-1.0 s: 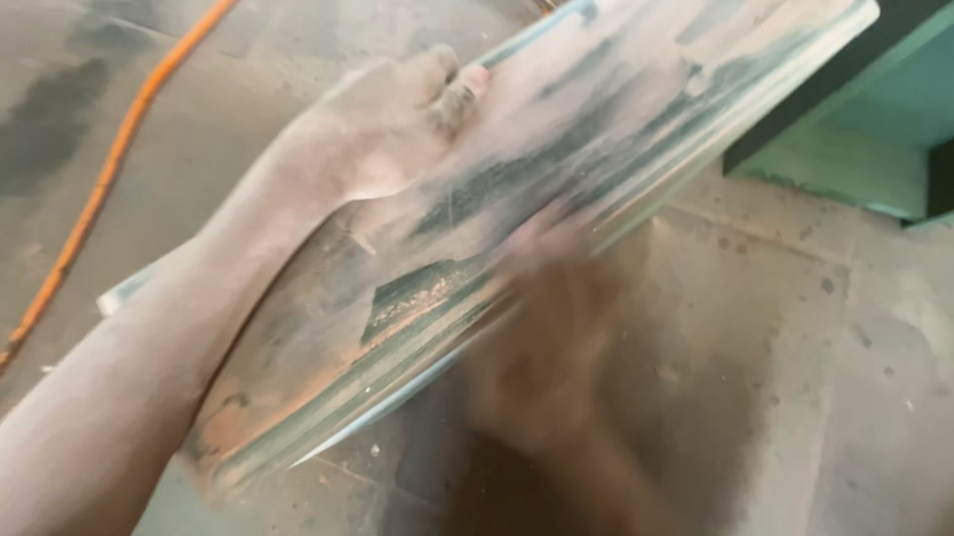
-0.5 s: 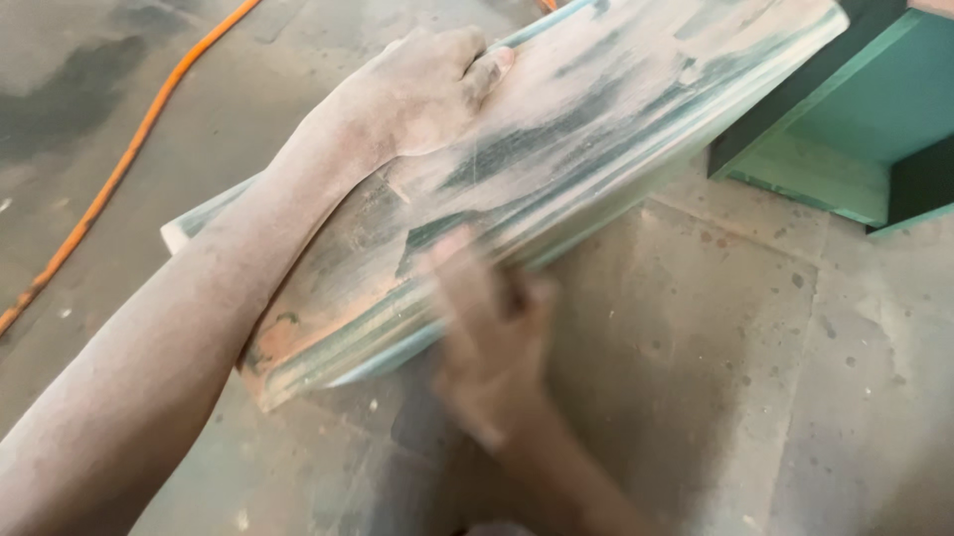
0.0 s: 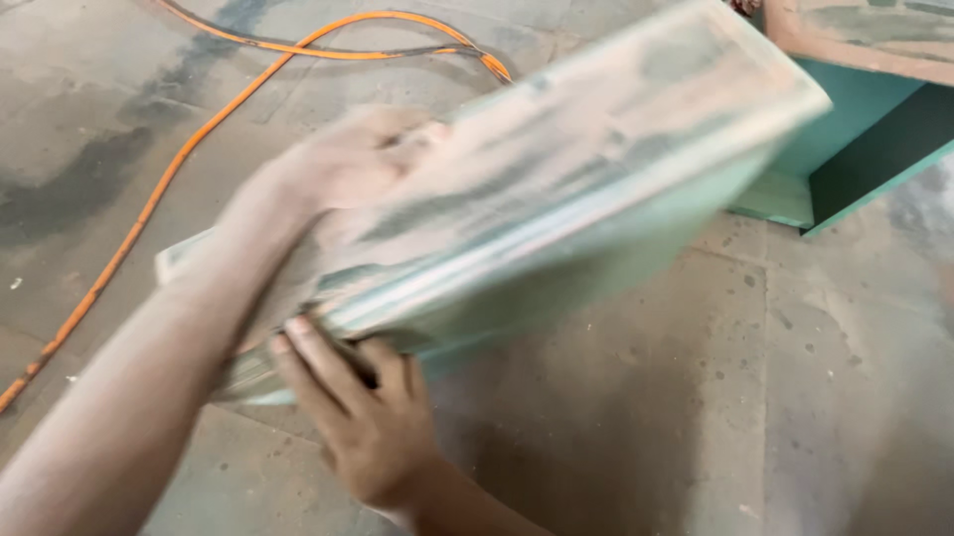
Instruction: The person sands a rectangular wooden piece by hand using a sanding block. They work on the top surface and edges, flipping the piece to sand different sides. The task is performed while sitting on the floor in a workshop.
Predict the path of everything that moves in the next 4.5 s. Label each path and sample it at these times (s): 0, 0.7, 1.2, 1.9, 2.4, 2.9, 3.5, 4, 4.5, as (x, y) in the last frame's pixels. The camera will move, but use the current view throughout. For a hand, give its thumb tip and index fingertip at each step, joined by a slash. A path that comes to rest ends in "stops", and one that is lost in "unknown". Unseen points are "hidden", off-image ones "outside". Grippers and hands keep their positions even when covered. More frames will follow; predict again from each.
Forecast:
green wooden drawer with sanded front: (507, 223) (566, 247) (536, 252) (548, 255) (556, 244) (532, 250) (548, 270) (581, 239) (574, 230)
small folded gray sandpaper: (310, 335) (416, 300) (570, 311) (609, 274) (684, 245) (760, 239) (615, 273) (575, 236) (504, 231)
left hand: (431, 144)/(441, 133) (552, 158)/(550, 171) (408, 274)/(397, 231) (375, 358)/(366, 309) (370, 370)/(368, 317) (450, 343)/(478, 282) (552, 209)/(551, 171) (615, 119)/(589, 134) (595, 110)/(568, 133)
right hand: (329, 393)/(285, 349) (424, 362)/(418, 306) (531, 343)/(558, 294) (552, 294)/(607, 255) (644, 283)/(663, 224) (712, 272)/(768, 224) (596, 323)/(606, 267) (525, 310)/(584, 245) (495, 306)/(528, 240)

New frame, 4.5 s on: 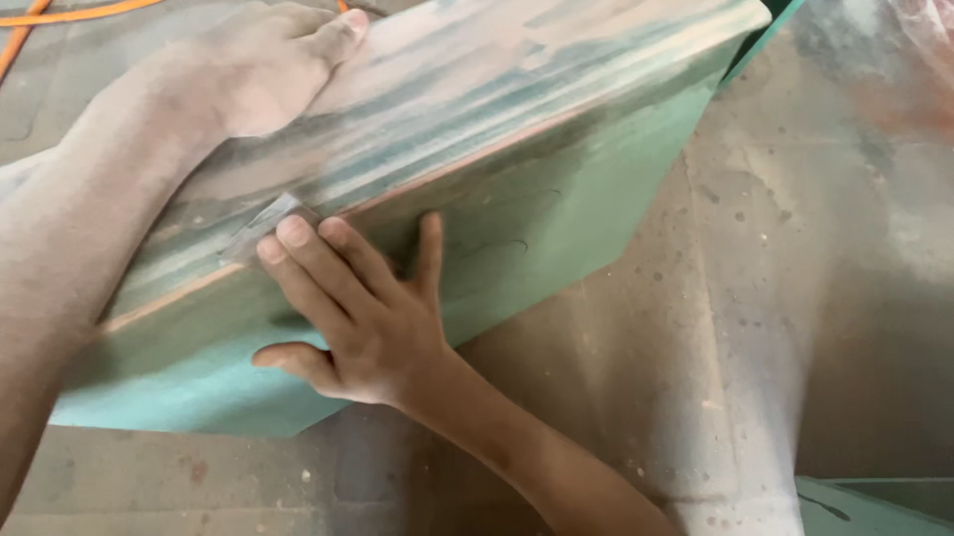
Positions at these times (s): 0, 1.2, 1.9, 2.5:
green wooden drawer with sanded front: (395, 186) (391, 241) (357, 239) (369, 231)
small folded gray sandpaper: (271, 226) (623, 155) (700, 107) (746, 84)
left hand: (349, 19)/(347, 61) (475, 57)/(419, 86) (546, 178)/(517, 43) (540, 223)/(542, 60)
right hand: (300, 323)/(307, 228) (579, 263)/(625, 153) (661, 223)/(710, 102) (660, 186)/(758, 66)

